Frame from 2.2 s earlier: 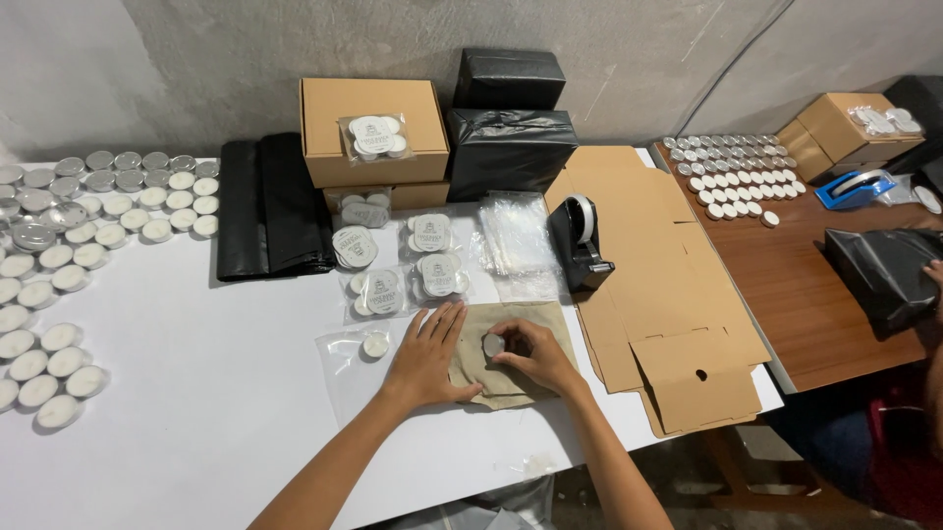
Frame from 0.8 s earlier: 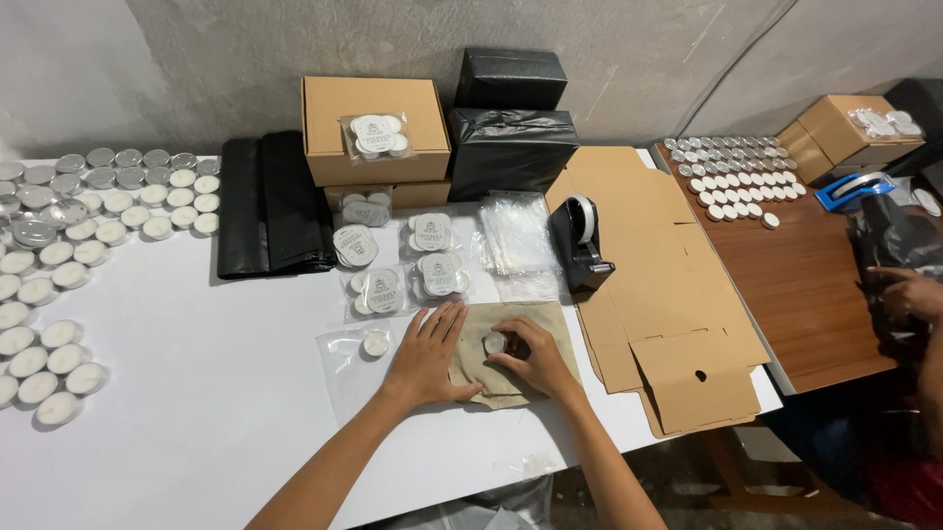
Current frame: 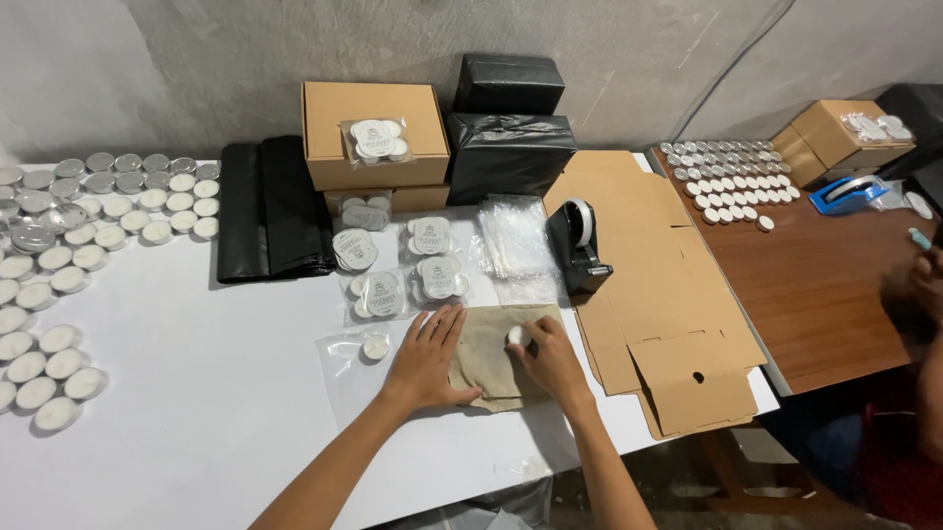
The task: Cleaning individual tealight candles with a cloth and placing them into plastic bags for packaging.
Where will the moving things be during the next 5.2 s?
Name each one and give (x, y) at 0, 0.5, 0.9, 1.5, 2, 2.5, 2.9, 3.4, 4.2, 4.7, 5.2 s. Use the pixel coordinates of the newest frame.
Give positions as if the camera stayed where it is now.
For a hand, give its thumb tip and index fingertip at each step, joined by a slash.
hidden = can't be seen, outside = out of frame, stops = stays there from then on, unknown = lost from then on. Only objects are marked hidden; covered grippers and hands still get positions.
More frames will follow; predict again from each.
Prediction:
white tealight candle: (517, 337) (492, 341) (496, 340) (510, 340) (492, 346) (490, 353) (496, 336) (498, 343) (522, 324) (522, 315) (530, 320)
right hand: (513, 346)/(519, 328) (485, 350)/(496, 336) (490, 348)/(499, 332) (503, 348)/(514, 334) (489, 359)/(493, 336) (487, 365)/(491, 344) (492, 346)/(499, 329) (493, 354)/(502, 337) (518, 332)/(530, 322) (514, 318)/(530, 314) (524, 327)/(537, 325)

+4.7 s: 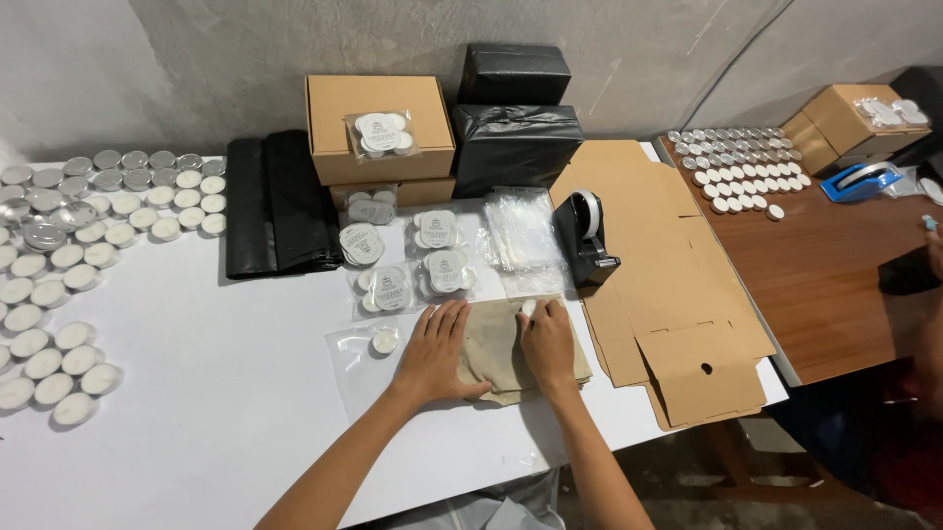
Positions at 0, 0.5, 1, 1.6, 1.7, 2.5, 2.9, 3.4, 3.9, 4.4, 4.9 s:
white tealight candle: (529, 308) (537, 313) (515, 352) (522, 315) (491, 340) (445, 387) (412, 406) (378, 435) (385, 395) (371, 382) (353, 363)
left hand: (491, 390)/(468, 309) (491, 389)/(467, 309) (492, 393)/(468, 308) (493, 394)/(466, 307) (494, 393)/(468, 307) (373, 413)/(365, 409) (377, 411)/(370, 398) (357, 393)/(355, 399) (350, 396)/(350, 401) (353, 399)/(347, 397) (347, 404)/(346, 392)
right hand: (520, 311)/(537, 307) (531, 320)/(544, 318) (508, 362)/(520, 350) (516, 320)/(529, 316) (487, 351)/(496, 332) (442, 400)/(441, 371) (406, 422)/(405, 393) (377, 450)/(375, 415) (381, 410)/(387, 379) (381, 404)/(382, 374) (368, 419)/(369, 386)

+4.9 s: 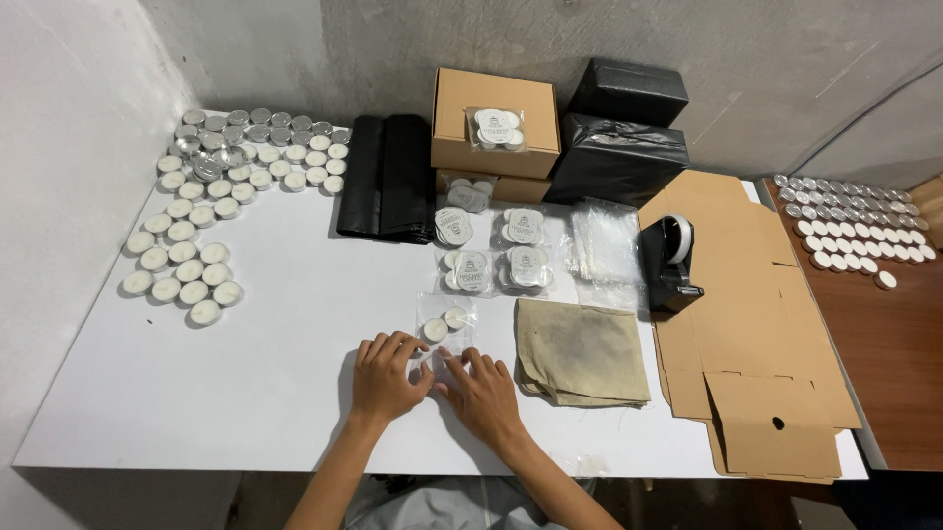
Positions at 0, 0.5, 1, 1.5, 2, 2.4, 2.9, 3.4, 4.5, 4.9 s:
white tealight candle: (435, 330) (435, 330) (429, 314) (446, 310) (455, 314) stops
white tealight candle: (225, 208) (225, 208) (225, 208) (225, 208) (225, 208) (225, 208) (225, 208) (225, 208) (225, 208) (249, 215)
clear plastic bag: (443, 333) (442, 334) (439, 338) (452, 335) (460, 341) (459, 349) (458, 341) stops
white tealight candle: (455, 317) (455, 317) (451, 317) (466, 313) (475, 319) stops
left hand: (422, 363)/(423, 353) (423, 369)/(433, 345) (427, 376)/(428, 333) (434, 376)/(442, 329) (434, 381)/(447, 328) (444, 350)/(441, 313) (435, 246)/(457, 237) (431, 246)/(452, 241) (265, 228)/(252, 212) (255, 227)/(240, 212)
right hand: (436, 383)/(442, 353) (466, 357)/(468, 343) (469, 343)/(471, 325) (472, 342)/(471, 327) (475, 343)/(480, 338) (483, 337)/(484, 333) (515, 310)/(521, 314) (512, 308)/(519, 314) stops

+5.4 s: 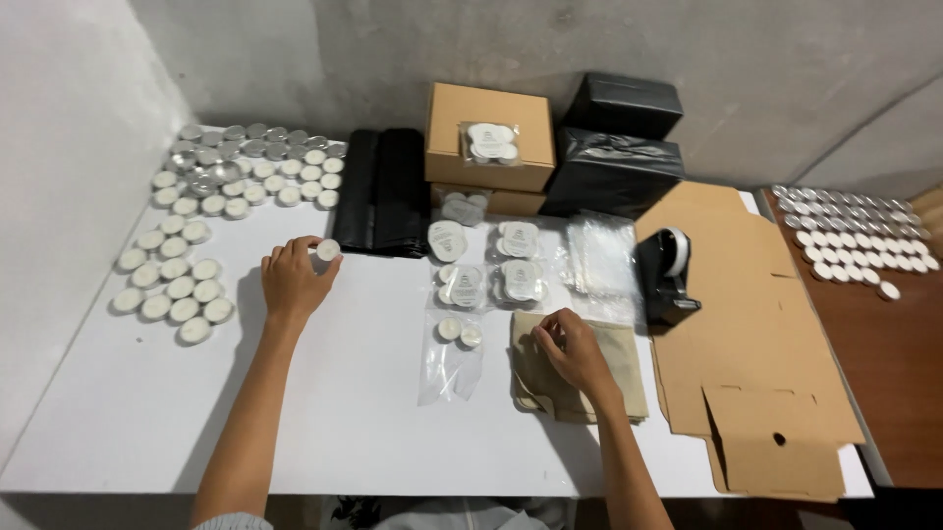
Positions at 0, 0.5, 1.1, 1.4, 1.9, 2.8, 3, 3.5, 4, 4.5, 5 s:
white tealight candle: (327, 250) (540, 324) (580, 343) (574, 344) (601, 343) (618, 332) (580, 340) (615, 341) (586, 377) (623, 362) (571, 354)
left hand: (338, 259)/(316, 247) (519, 340)/(520, 315) (553, 382)/(559, 327) (560, 400)/(553, 317) (563, 403)/(552, 316) (560, 403)/(551, 316) stops
right hand: (537, 330)/(541, 330) (583, 352)/(592, 328) (558, 357)/(574, 334) (547, 360)/(562, 339) (583, 350)/(599, 342) (598, 341)/(618, 341) (562, 351)/(579, 346) (598, 349)/(615, 351) (563, 390)/(583, 388) (603, 366)/(622, 371) (551, 364)/(571, 363)

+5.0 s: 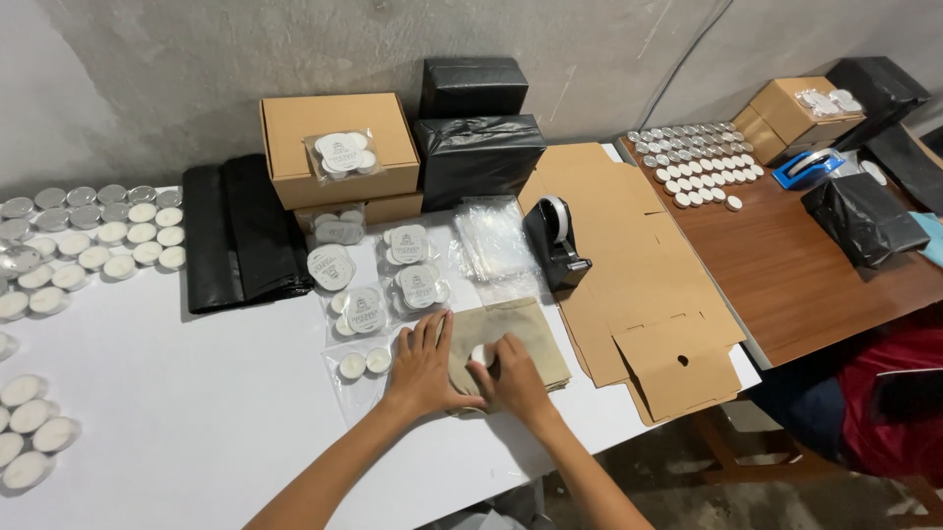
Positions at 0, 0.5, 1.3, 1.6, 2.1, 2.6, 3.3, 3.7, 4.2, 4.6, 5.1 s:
white tealight candle: (480, 355) (508, 317) (477, 334) (475, 333) (510, 319) (473, 340) (478, 344) (515, 323) (493, 341) (482, 351) (511, 326)
right hand: (471, 364)/(490, 356) (498, 324)/(516, 319) (469, 343)/(487, 333) (468, 343)/(484, 332) (503, 322)/(518, 319) (467, 350)/(482, 340) (471, 355)/(484, 340) (507, 330)/(522, 324) (484, 353)/(499, 334) (476, 362)/(493, 348) (501, 336)/(521, 331)

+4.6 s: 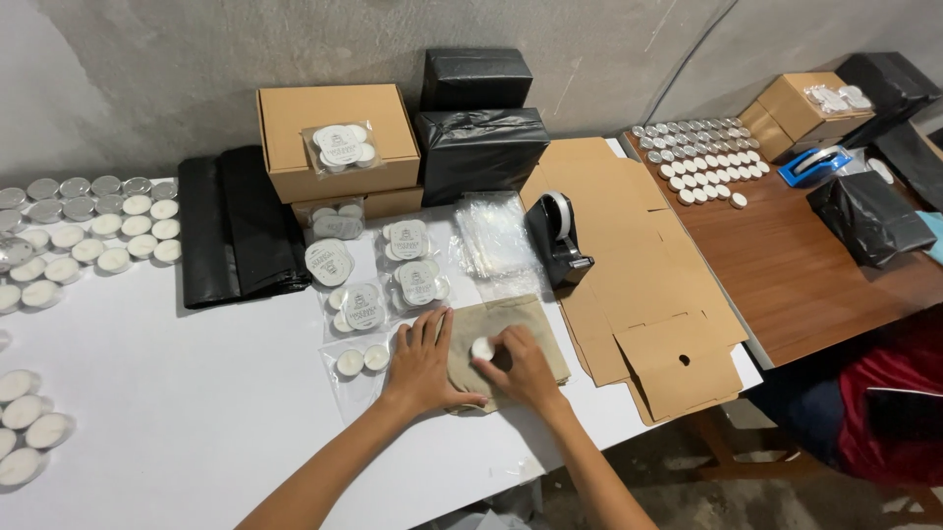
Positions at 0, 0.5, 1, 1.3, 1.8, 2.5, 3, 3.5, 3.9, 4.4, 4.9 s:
white tealight candle: (482, 349) (511, 324) (479, 353) (483, 344) (495, 333) (498, 331) (485, 341) stops
left hand: (489, 406)/(451, 313) (489, 403)/(451, 313) (489, 403)/(452, 313) (489, 403)/(453, 312) (489, 403)/(451, 313) (422, 341)/(416, 314) (254, 350)/(266, 383) (213, 366)/(203, 407) (226, 369)/(213, 410) (231, 370)/(219, 412) (199, 382)/(199, 426)
right hand: (475, 360)/(493, 346) (501, 334)/(522, 329) (473, 366)/(492, 352) (476, 357)/(497, 347) (488, 342)/(508, 335) (487, 337)/(509, 328) (476, 350)/(495, 335) stops

